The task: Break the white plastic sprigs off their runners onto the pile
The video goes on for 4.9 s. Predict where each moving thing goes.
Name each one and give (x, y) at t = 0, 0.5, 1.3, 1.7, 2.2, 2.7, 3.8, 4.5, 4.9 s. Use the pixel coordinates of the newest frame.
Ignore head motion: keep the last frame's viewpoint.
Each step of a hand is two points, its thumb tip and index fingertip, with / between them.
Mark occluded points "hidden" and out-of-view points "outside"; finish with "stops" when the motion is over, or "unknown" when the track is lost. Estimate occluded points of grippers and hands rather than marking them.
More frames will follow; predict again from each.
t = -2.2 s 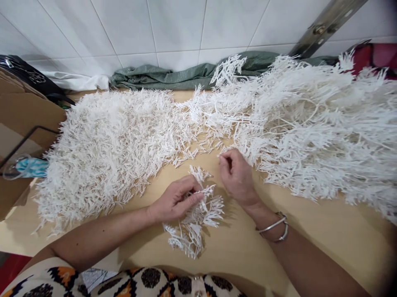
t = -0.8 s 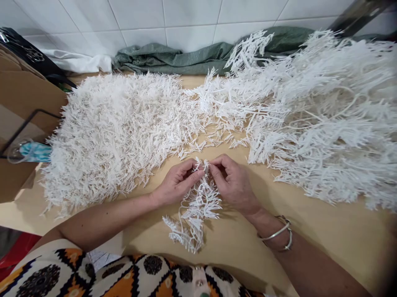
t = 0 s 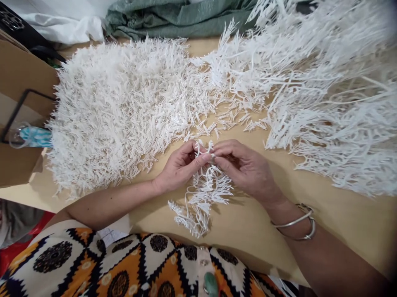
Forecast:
left hand: (213, 156)/(204, 158) (216, 158)/(210, 159) (215, 156)/(206, 157) (219, 171)/(216, 170) (212, 153)/(206, 154) (214, 160)/(209, 159) (215, 162)/(206, 162) (216, 159)/(210, 156) (222, 166)/(210, 158)
right hand: (215, 159)/(212, 160) (218, 153)/(218, 161) (218, 157)/(213, 155) (222, 151)/(224, 156) (218, 159)/(217, 158) (224, 146)/(223, 143) (216, 156)/(215, 159) (228, 152)/(225, 144) (221, 157)/(217, 159)

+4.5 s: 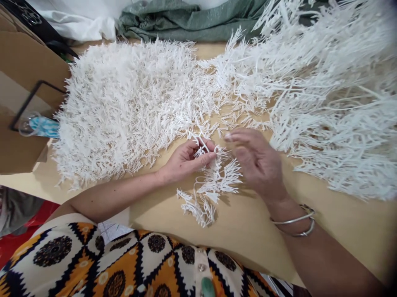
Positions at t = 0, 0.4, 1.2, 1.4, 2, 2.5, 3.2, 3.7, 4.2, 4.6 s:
white plastic runner with sprigs: (209, 180) (208, 179) (207, 178) (206, 178) (210, 175) (206, 176) (211, 172) (207, 174) (210, 173) (204, 168)
left hand: (219, 155)/(213, 153) (224, 162)/(213, 155) (220, 160)/(214, 159) (219, 160)/(212, 160) (218, 157)/(213, 155) (217, 157)/(212, 154) (217, 155)/(211, 153) (218, 158)/(216, 158) (218, 158)/(213, 156) (214, 149)/(210, 148)
right hand: (231, 149)/(229, 142) (223, 154)/(220, 156) (222, 155)/(224, 154) (223, 151)/(223, 152) (245, 137)/(245, 127) (220, 155)/(220, 154) (251, 134)/(260, 118) (222, 153)/(220, 155) unknown

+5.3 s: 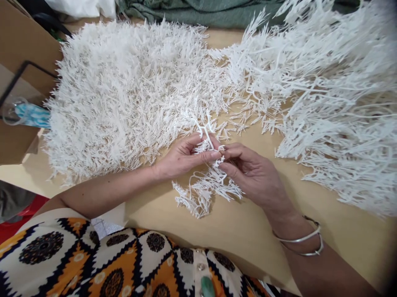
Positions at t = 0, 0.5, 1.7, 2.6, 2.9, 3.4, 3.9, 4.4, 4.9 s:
white plastic runner with sprigs: (208, 173) (209, 177) (204, 174) (231, 169) (230, 165) (225, 167) (202, 169) (205, 168) (206, 170)
left hand: (220, 157)/(218, 153) (220, 156)/(217, 153) (218, 144)/(214, 146) (211, 137)/(217, 143) (204, 131)/(217, 137) (214, 138)/(213, 137) (187, 150)/(186, 148) (197, 153)/(193, 150) (192, 155)/(189, 161)
right hand: (221, 163)/(220, 159) (246, 143)/(250, 146) (219, 163)/(223, 169) (253, 138)/(245, 135) (251, 137)/(245, 132) (252, 141)/(251, 133) (192, 148)/(198, 145) (202, 141)/(195, 135) (225, 118)/(217, 114)

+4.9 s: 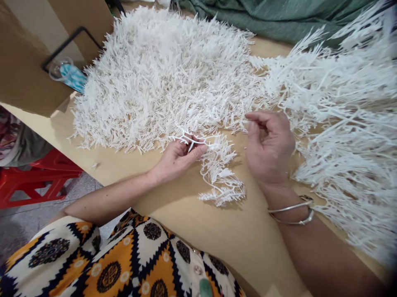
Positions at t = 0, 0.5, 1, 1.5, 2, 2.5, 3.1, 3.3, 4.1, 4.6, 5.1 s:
white plastic runner with sprigs: (217, 167) (216, 169) (213, 169) (226, 165) (219, 166) (215, 169) (216, 167) (214, 167) (218, 165) (208, 169) (210, 166)
left hand: (208, 149)/(201, 155) (212, 147)/(204, 147) (213, 149)/(203, 149) (214, 153)/(205, 154) (213, 146)/(206, 147) (212, 148)/(209, 145) (214, 146)/(206, 147) (213, 146)/(207, 147) (205, 138)/(202, 138) (210, 139)/(203, 145) (200, 127)/(195, 134)
right hand: (250, 123)/(243, 117) (216, 144)/(216, 141) (221, 142)/(219, 143) (253, 124)/(253, 121) (211, 151)/(212, 135) (208, 151)/(208, 150) (217, 148)/(215, 148) (216, 147)/(216, 151) (239, 133)/(239, 125) (207, 154)/(206, 161) (221, 154)/(222, 162)

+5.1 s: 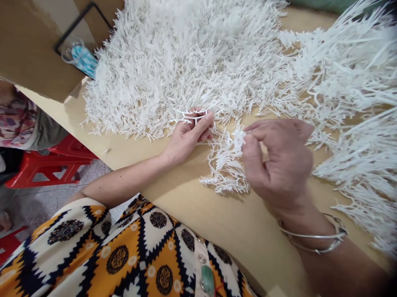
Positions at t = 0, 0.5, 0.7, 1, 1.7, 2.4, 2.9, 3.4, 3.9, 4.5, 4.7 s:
white plastic runner with sprigs: (223, 155) (223, 150) (223, 153) (222, 154) (224, 151) (221, 144) (218, 109) (211, 113) (213, 154) (243, 144) (243, 145)
left hand: (215, 113)/(209, 121) (219, 118)/(216, 116) (225, 126)/(218, 117) (228, 127)/(217, 120) (193, 99)/(207, 107) (179, 92)/(205, 93) (159, 82)/(185, 74) (155, 76)/(188, 80) (224, 229)/(224, 217) (201, 152)/(222, 141) (262, 111)/(257, 98)
right hand: (238, 141)/(238, 150) (235, 134)/(233, 137) (231, 137)/(228, 136) (227, 139)/(224, 140) (289, 117)/(309, 87) (256, 132)/(254, 132) (233, 165)/(232, 157) (233, 211)/(216, 194) (226, 148)/(227, 131) (271, 130)/(282, 130) (264, 132)/(273, 132)

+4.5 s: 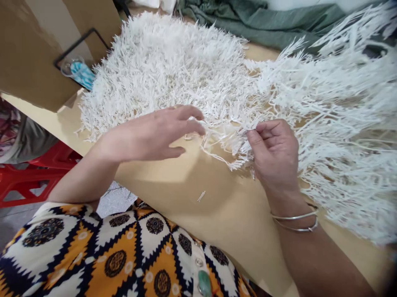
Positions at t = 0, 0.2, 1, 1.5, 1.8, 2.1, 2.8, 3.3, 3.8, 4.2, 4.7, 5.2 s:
white plastic runner with sprigs: (227, 144) (227, 145) (218, 128) (196, 126) (193, 194) (211, 171) (225, 160) (236, 150) (225, 154) (228, 155) stops
left hand: (194, 149)/(210, 140) (234, 116)/(232, 108) (210, 99)/(209, 109) (192, 76)/(204, 97) (217, 195)/(218, 199) (228, 153)/(228, 151) (231, 143)/(225, 133) (226, 126)/(226, 118) (233, 130)/(215, 139) (232, 135)/(225, 139) (233, 135)/(225, 143) (233, 135)/(226, 144)
right hand: (246, 132)/(253, 132) (241, 134)/(248, 134) (239, 140)/(251, 124) (205, 160)/(205, 159) (236, 135)/(235, 132) (258, 129)/(248, 124) (236, 133)/(239, 132) (254, 123)/(259, 129) (234, 134)/(238, 133) (255, 124)/(258, 130) (234, 136)/(238, 137) (258, 124)/(269, 126)

